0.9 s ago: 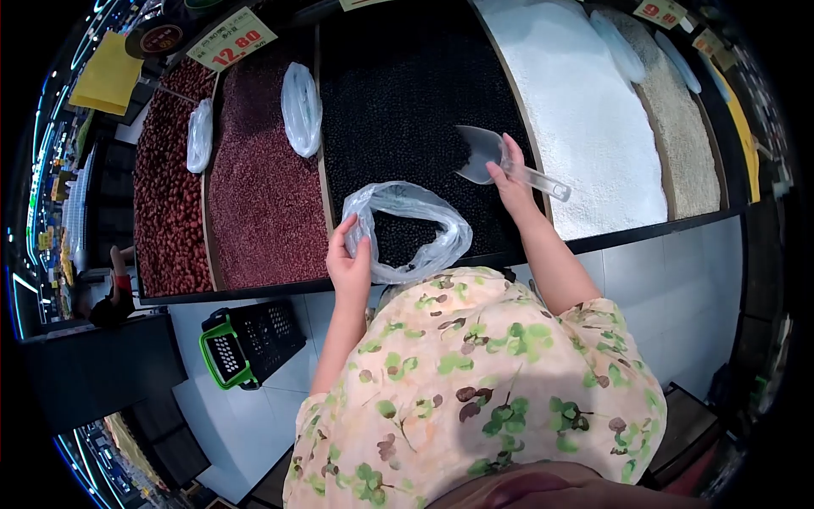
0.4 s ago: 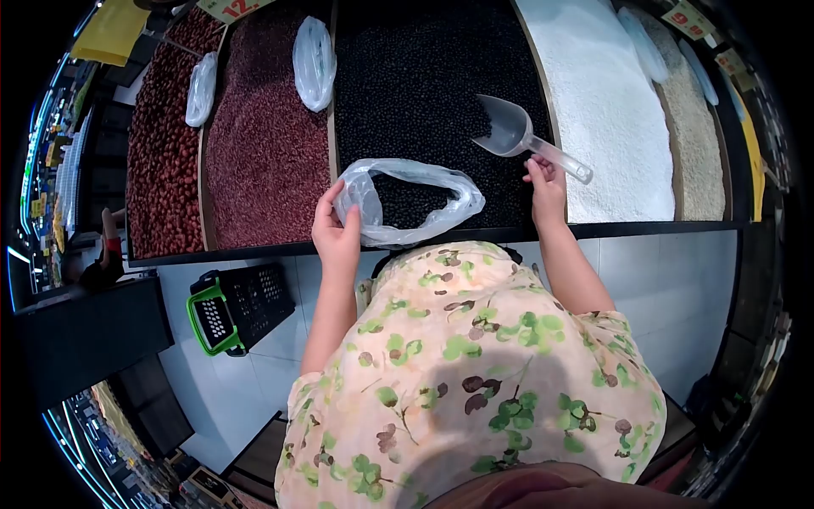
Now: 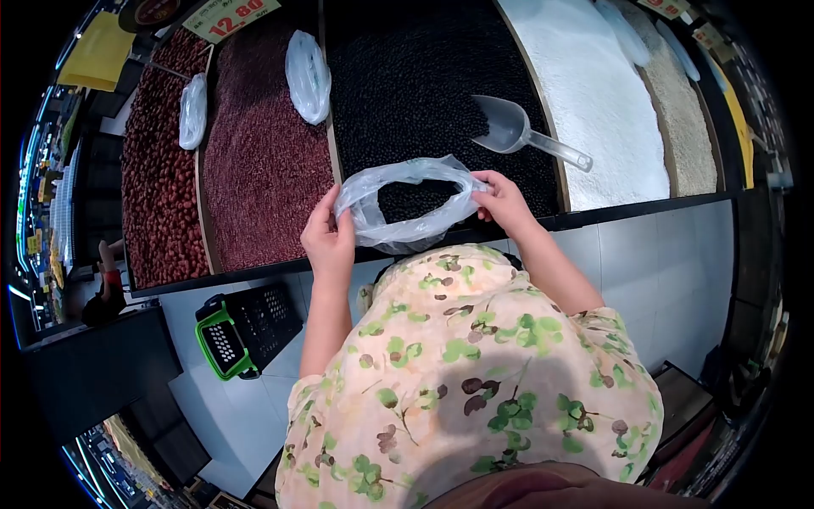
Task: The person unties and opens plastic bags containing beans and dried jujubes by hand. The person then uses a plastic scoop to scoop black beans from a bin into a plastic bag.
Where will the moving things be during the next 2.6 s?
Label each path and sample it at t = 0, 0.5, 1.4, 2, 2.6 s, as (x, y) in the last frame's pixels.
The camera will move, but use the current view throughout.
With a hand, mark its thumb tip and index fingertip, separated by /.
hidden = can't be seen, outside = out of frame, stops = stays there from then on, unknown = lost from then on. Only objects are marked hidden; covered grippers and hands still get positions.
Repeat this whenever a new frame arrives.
clear plastic bag of black beans: (411, 204) (387, 195) (381, 194) (384, 183) (409, 217)
left hand: (345, 210)/(336, 188) (260, 203)/(259, 189) (417, 243)/(409, 190) (400, 195)/(399, 177) (454, 244)/(455, 213)
right hand: (472, 190)/(469, 178) (519, 130)/(528, 99) (411, 216)/(402, 207) (434, 235)/(448, 181) (414, 205)/(405, 178)

